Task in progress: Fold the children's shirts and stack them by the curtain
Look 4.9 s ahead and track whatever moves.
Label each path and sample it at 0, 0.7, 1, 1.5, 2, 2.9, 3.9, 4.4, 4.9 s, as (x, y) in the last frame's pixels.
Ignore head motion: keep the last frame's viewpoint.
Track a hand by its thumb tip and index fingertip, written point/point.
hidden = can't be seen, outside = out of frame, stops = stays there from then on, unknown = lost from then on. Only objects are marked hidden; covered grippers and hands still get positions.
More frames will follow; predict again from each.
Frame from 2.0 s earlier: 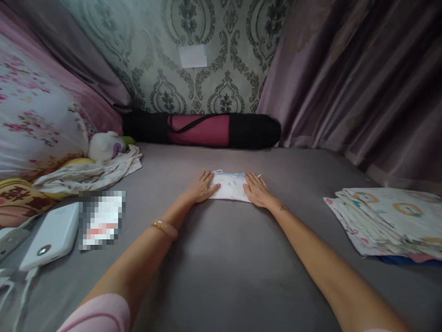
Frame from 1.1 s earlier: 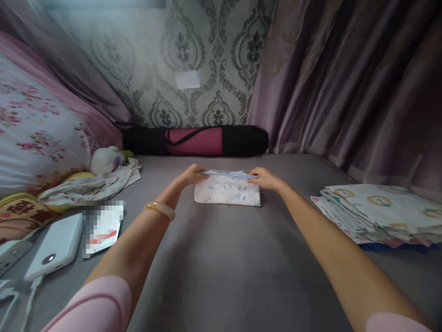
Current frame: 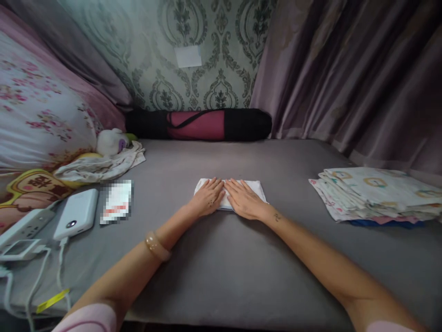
folded white shirt with blue trim: (230, 194) (230, 194) (230, 194) (230, 194) (230, 194) (230, 194) (230, 194) (229, 196) (304, 177)
left hand: (224, 193)/(225, 183) (223, 191)/(224, 179) (224, 195)/(224, 183) (219, 193)/(216, 182) (213, 193)/(212, 182) (223, 192)/(221, 182) (201, 189)/(196, 188) unknown
right hand: (230, 197)/(224, 184) (228, 196)/(223, 182) (227, 197)/(223, 184) (237, 194)/(236, 182) (244, 192)/(243, 182) (235, 193)/(233, 181) (267, 189)/(264, 192) (255, 196)/(258, 199) (337, 178)/(335, 179)

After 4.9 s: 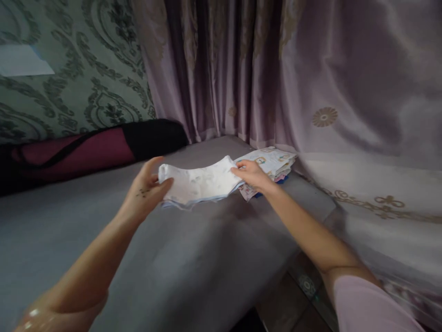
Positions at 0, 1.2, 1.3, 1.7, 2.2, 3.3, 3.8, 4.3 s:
folded white shirt with blue trim: (200, 184) (267, 160) (265, 159) (263, 162) (261, 163) (268, 158) stops
left hand: (176, 178)/(166, 161) (262, 169)/(252, 160) (262, 169)/(252, 160) (258, 165)/(248, 161) (237, 172)/(232, 167) unknown
right hand: (231, 169)/(232, 170) (284, 145)/(283, 144) (278, 144)/(277, 143) (266, 146)/(268, 147) (265, 147)/(268, 144) (241, 166)/(245, 158) (192, 192)/(193, 182) (157, 219)/(159, 205)

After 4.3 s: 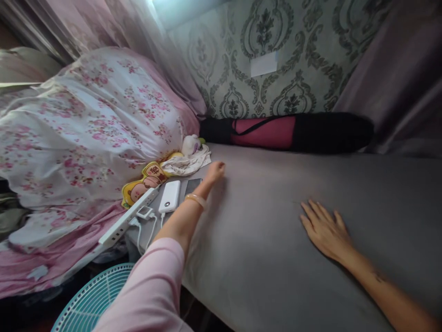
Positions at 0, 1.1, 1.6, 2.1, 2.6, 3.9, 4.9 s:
dotted long-sleeved children's shirt: (186, 164) (207, 150) (349, 228) (346, 232) (362, 238) (406, 184) (402, 170)
left hand: (224, 167)/(226, 167) (209, 130)/(210, 133) (336, 193)/(328, 196) (323, 201)/(314, 206) (328, 185)/(323, 213) (293, 115)/(285, 124) (313, 109)/(302, 114)
right hand: (304, 219)/(303, 205) (304, 218)/(302, 205) (363, 211)/(339, 195) (384, 234)/(370, 229) (409, 231)/(373, 222) outside outside

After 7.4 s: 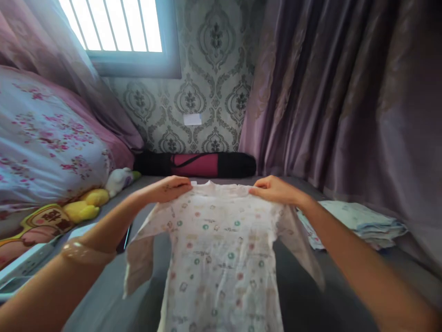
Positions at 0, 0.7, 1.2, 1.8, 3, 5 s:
dotted long-sleeved children's shirt: (222, 258) (219, 251) (217, 240) (215, 239) (213, 227) (218, 231)
left hand: (192, 190)/(188, 195) (195, 203)/(196, 204) unknown
right hand: (249, 191)/(254, 197) (235, 204)/(238, 204) (232, 197)/(233, 197) (235, 193)/(233, 193) (285, 207)/(288, 211) (263, 204)/(262, 199)

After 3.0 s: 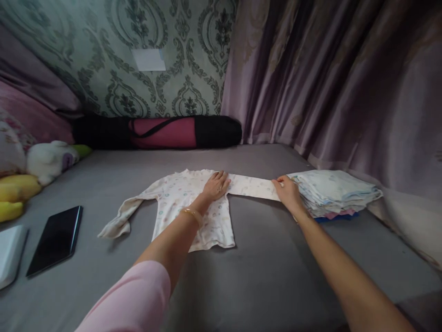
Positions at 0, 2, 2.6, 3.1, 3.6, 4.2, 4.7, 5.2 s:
left hand: (229, 181)/(229, 175) (122, 190)/(122, 198) (150, 207)/(146, 205) (121, 194)/(117, 191) (101, 183)/(98, 188) (99, 195)/(102, 196) (146, 206)/(137, 217) (158, 243)/(149, 255)
right hand: (272, 181)/(274, 184) (249, 179)/(247, 173) (164, 184)/(167, 177) (158, 186)/(168, 175) unknown

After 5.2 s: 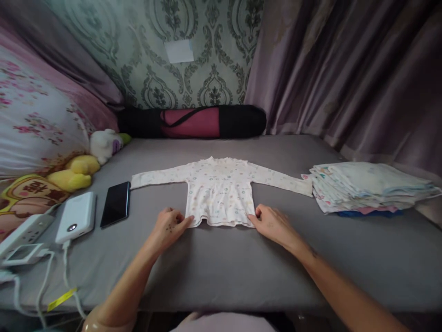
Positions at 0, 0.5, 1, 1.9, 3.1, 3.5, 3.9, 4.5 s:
left hand: (191, 217)/(183, 226) (181, 214)/(180, 207) (184, 213)/(185, 215) (262, 209)/(254, 192) (195, 186)/(195, 193) (191, 184)/(189, 188) (192, 185)/(192, 182) (202, 208)/(203, 194)
right hand: (250, 215)/(256, 220) (259, 212)/(251, 203) (264, 208)/(261, 212) (272, 183)/(264, 180) (231, 194)/(236, 181) (205, 195)/(208, 181) (194, 230)/(187, 221) (236, 220)/(232, 204)

